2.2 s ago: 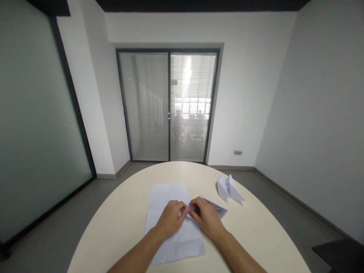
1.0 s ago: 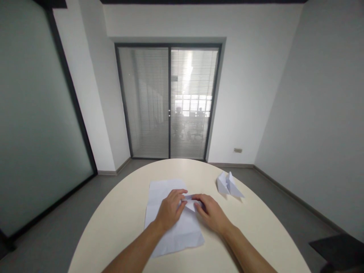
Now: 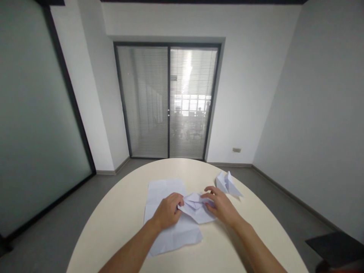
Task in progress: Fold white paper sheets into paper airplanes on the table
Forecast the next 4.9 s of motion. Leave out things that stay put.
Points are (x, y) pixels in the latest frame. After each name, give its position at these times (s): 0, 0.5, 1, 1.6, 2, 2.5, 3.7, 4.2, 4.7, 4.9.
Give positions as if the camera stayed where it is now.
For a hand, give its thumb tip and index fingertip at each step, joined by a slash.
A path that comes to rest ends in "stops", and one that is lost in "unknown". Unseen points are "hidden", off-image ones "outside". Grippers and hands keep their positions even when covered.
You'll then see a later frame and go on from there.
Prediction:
white origami paper: (196, 207) (197, 207) (197, 205) (199, 209) (194, 209) (192, 205) (191, 191) (201, 191) (194, 194) (193, 192)
left hand: (177, 210)/(183, 208) (177, 202)/(182, 206) (179, 201)/(182, 202) (180, 202)/(182, 200) (175, 191)/(175, 190) (170, 186)/(168, 185) (171, 186)/(171, 183) (185, 214)/(185, 205) (175, 193)/(176, 188) (174, 189)/(174, 183)
right hand: (207, 203)/(201, 199) (219, 214)/(203, 197) (211, 202)/(210, 205) (218, 186)/(216, 190) (207, 194)/(209, 183) (206, 201)/(201, 197) (212, 192)/(206, 188) (213, 192)/(210, 181) (216, 189)/(213, 183) (215, 190)/(213, 185)

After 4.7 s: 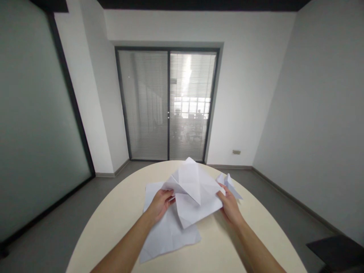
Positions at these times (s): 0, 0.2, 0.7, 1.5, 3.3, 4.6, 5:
white origami paper: (194, 193) (194, 191) (205, 168) (197, 198) (160, 208) stops
white origami paper: (221, 180) (221, 180) (221, 180) (221, 180) (175, 190) (183, 192) (181, 191)
left hand: (176, 192)/(176, 187) (174, 188)/(174, 183) (180, 183)/(177, 176) (163, 184)/(160, 181) (171, 184)/(172, 184) (173, 196)/(177, 190) (169, 186)/(169, 188)
right hand: (215, 188)/(212, 182) (213, 189)/(212, 185) (209, 186)/(200, 185) (215, 193)/(209, 188) (189, 200)/(184, 200) (202, 186)/(204, 188) (201, 187)/(203, 188)

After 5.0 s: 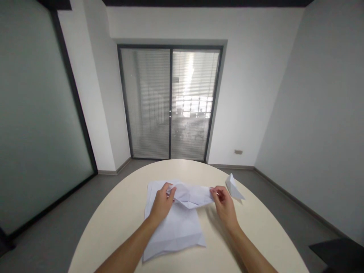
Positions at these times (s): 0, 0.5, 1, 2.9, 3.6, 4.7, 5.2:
white origami paper: (191, 196) (192, 193) (189, 187) (198, 197) (198, 203) (184, 197) (188, 194)
left hand: (176, 188)/(176, 191) (177, 191)/(179, 189) (174, 184)/(171, 189) (178, 188)/(176, 187) (186, 191)/(186, 197) (164, 180)/(162, 180) (163, 186)/(163, 179)
right hand: (212, 191)/(213, 192) (205, 194)/(204, 190) (210, 191)/(208, 192) (214, 188)/(206, 184) (208, 192)/(203, 190) (208, 195)/(206, 186) (212, 192)/(212, 184)

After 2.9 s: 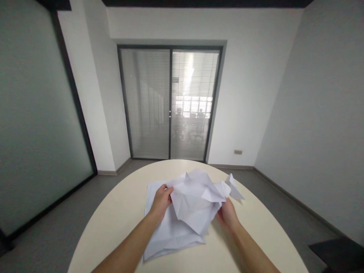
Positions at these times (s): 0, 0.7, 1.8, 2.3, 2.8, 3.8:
white origami paper: (197, 199) (197, 207) (182, 198) (187, 194) (179, 196) (171, 218)
left hand: (176, 189)/(174, 188) (185, 193)/(185, 199) (162, 181)/(160, 181) (161, 187)/(161, 180) (166, 181)/(166, 178) (174, 208)/(173, 194)
right hand: (214, 190)/(206, 185) (208, 194)/(202, 191) (207, 196)/(205, 187) (211, 193)/(211, 185) (203, 208)/(198, 202) (234, 197)/(236, 195)

